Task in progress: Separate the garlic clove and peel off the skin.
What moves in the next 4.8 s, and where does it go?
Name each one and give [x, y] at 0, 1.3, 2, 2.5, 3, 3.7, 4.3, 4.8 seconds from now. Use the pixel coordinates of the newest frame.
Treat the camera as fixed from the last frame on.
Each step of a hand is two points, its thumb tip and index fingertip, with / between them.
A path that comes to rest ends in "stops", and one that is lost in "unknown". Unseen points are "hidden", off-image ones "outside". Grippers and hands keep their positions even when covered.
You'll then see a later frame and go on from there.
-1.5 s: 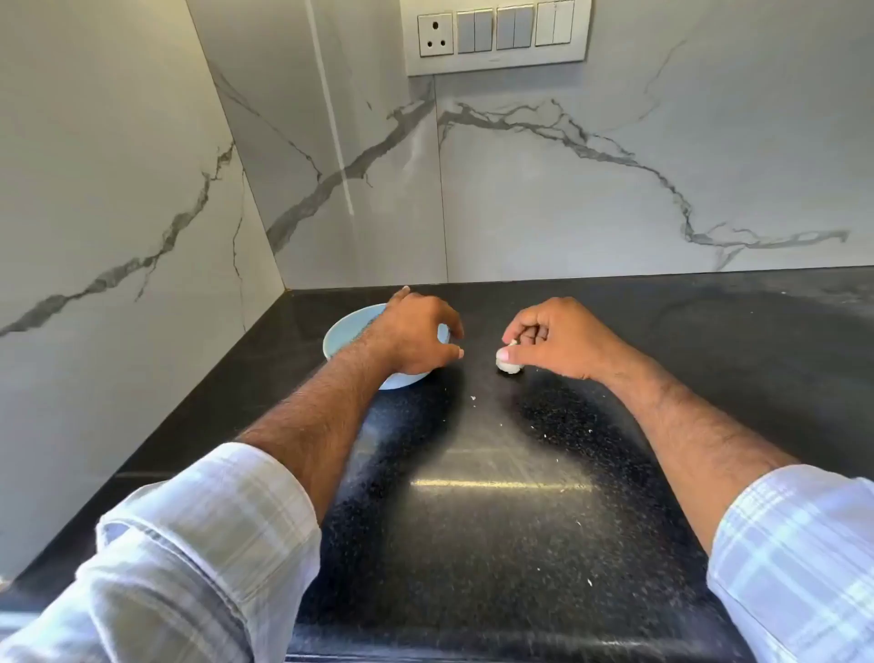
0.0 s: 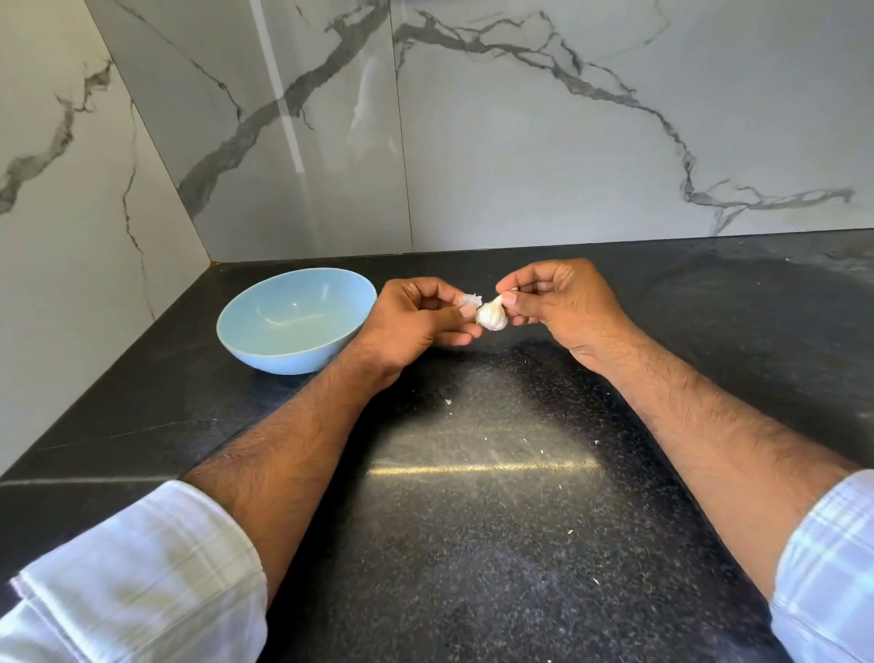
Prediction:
white garlic bulb: [493, 314] [483, 293] [486, 302] [501, 301] [501, 299] [499, 300] [508, 304] [515, 296]
left hand: [472, 315]/[470, 309] [468, 308]/[466, 300] [473, 312]/[468, 306] [476, 312]/[463, 305] [468, 304]/[462, 302] [459, 300]/[461, 301] [452, 300]/[456, 300] [452, 298]/[456, 300]
right hand: [504, 302]/[501, 290] [487, 303]/[486, 285] [485, 299]/[478, 292] [495, 289]/[490, 296] [500, 313]/[487, 296] [496, 312]/[482, 302] [501, 320]/[486, 305] [499, 265]/[506, 307]

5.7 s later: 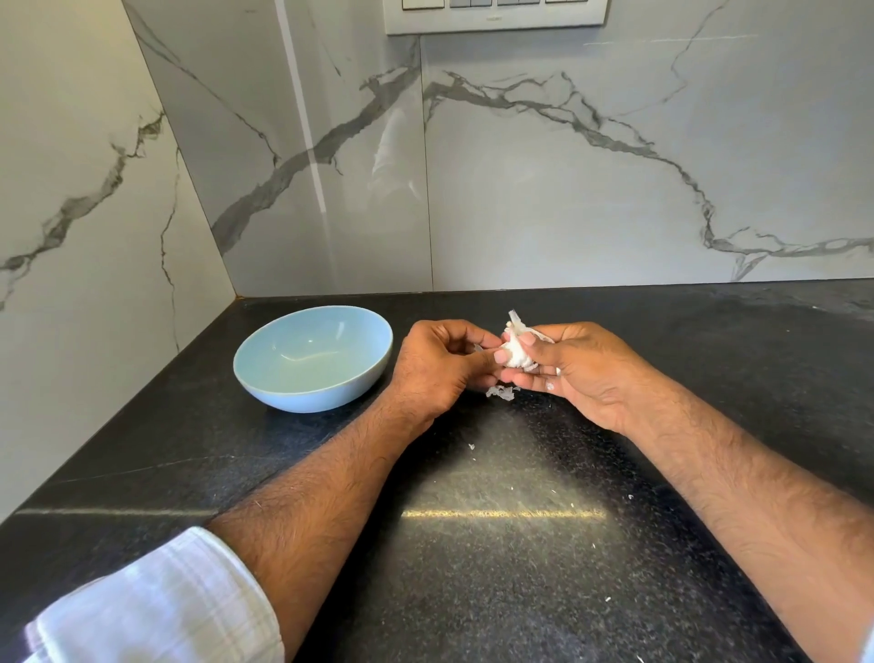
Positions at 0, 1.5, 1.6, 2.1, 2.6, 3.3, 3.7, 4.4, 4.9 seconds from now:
white garlic bulb: [518, 349] [510, 335] [507, 337] [518, 340] [508, 349] [503, 336] [518, 347] [527, 348] [517, 342]
left hand: [504, 358]/[497, 351] [506, 356]/[504, 337] [506, 356]/[505, 332] [505, 355]/[497, 350] [484, 339]/[486, 334] [510, 351]/[505, 336] [505, 352]/[506, 336] [525, 359]/[504, 372] [519, 364]/[512, 351]
right hand: [519, 339]/[506, 342] [527, 342]/[530, 335] [523, 340]/[527, 333] [522, 358]/[517, 333] [526, 357]/[515, 340] [522, 350]/[527, 338] [528, 342]/[525, 329] [537, 335]/[528, 325] [530, 330]/[526, 327]

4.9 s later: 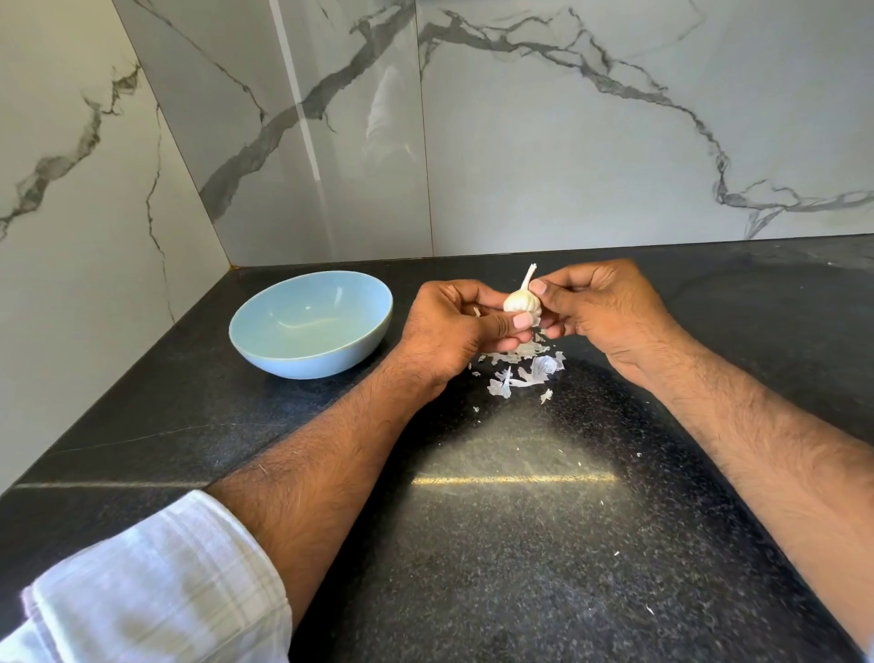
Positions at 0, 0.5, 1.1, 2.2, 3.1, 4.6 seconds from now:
left hand: [524, 325]/[516, 312] [503, 298]/[509, 310] [505, 288]/[500, 308] [515, 319]/[518, 297] [506, 314]/[509, 298] [515, 311]/[514, 282]

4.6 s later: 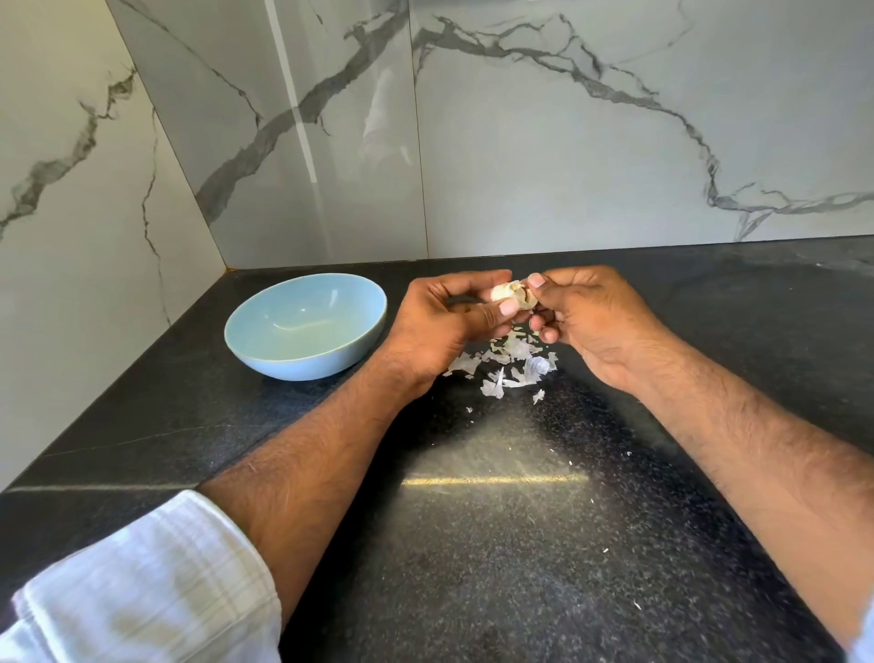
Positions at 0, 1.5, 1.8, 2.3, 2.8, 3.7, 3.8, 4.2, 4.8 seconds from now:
left hand: [507, 312]/[506, 283] [496, 301]/[494, 297] [504, 314]/[498, 301] [502, 291]/[503, 305] [494, 292]/[500, 303] [500, 302]/[497, 296] [494, 298]/[499, 298] [490, 298]/[505, 301] [489, 296]/[494, 303]
right hand: [529, 284]/[517, 295] [519, 283]/[505, 298] [526, 297]/[511, 285] [521, 278]/[519, 276] [511, 286]/[506, 290] [521, 304]/[516, 285] [520, 296]/[518, 286] [516, 281]/[504, 301] [514, 274]/[509, 295]

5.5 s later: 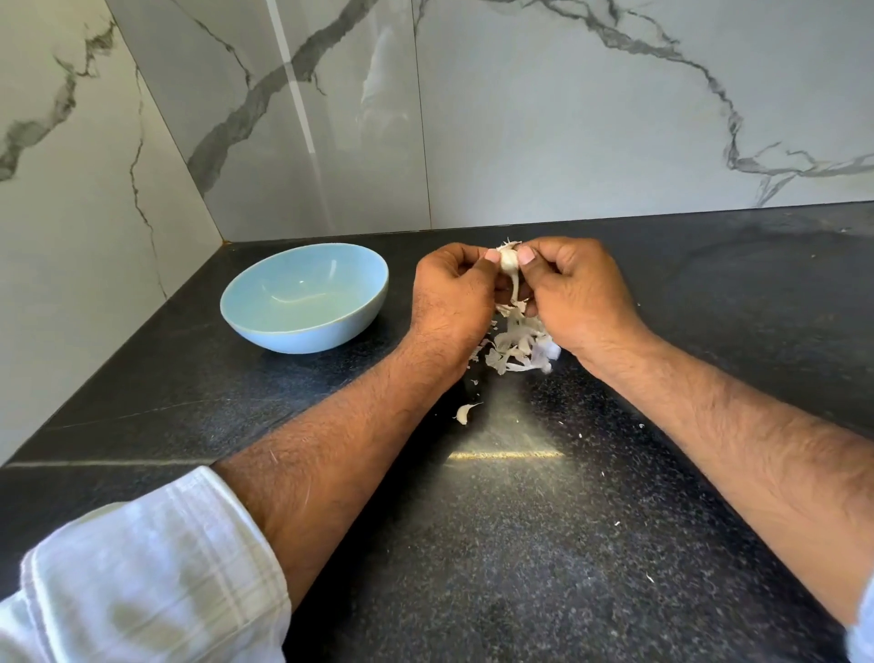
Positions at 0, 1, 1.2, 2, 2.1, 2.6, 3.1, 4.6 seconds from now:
white garlic bulb: [509, 261] [529, 266] [520, 262] [515, 256] stops
left hand: [490, 260]/[495, 270] [512, 272]/[519, 267] [501, 267]/[512, 252] [506, 262]/[511, 270] [503, 260]/[515, 265] [508, 260]/[503, 258] [514, 259]/[502, 261] [503, 254]/[514, 254]
right hand: [520, 249]/[504, 264] [535, 258]/[533, 257] [535, 261]/[527, 259] [523, 262]/[528, 249] [527, 256]/[528, 247] [536, 250]/[530, 243] [521, 237]/[516, 242] [516, 256]/[531, 252]

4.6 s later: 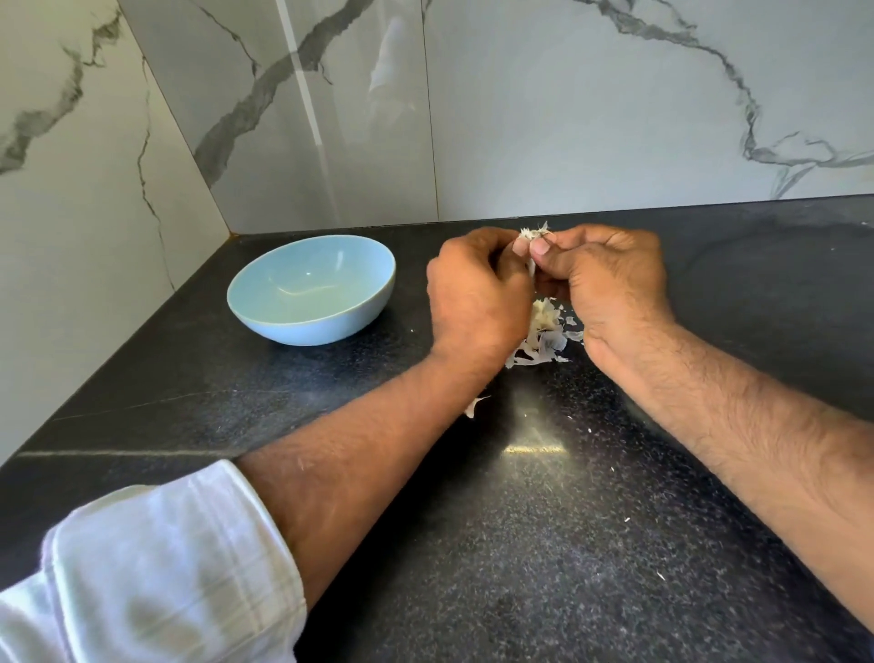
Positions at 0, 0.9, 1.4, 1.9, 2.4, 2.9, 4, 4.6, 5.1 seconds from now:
white garlic bulb: [531, 246] [537, 250] [536, 244] [531, 254] [533, 246] [527, 268] hidden hidden hidden
small garlic clove: hidden hidden hidden hidden hidden hidden [523, 275] [491, 292] [492, 290]
left hand: [512, 245]/[523, 246] [534, 251]/[526, 255] [524, 248]/[524, 255] [531, 256]/[523, 265] [529, 252]/[531, 263] [516, 259]/[516, 255] [506, 283]/[497, 260] [473, 296]/[473, 301] [475, 292]/[474, 305]
right hand: [526, 247]/[541, 243] [545, 251]/[545, 244] [537, 245]/[539, 235] [535, 256]/[527, 253] [534, 249]/[530, 243] [525, 278]/[525, 267] [540, 287]/[535, 273] [511, 316]/[502, 304] [499, 288]/[501, 290]

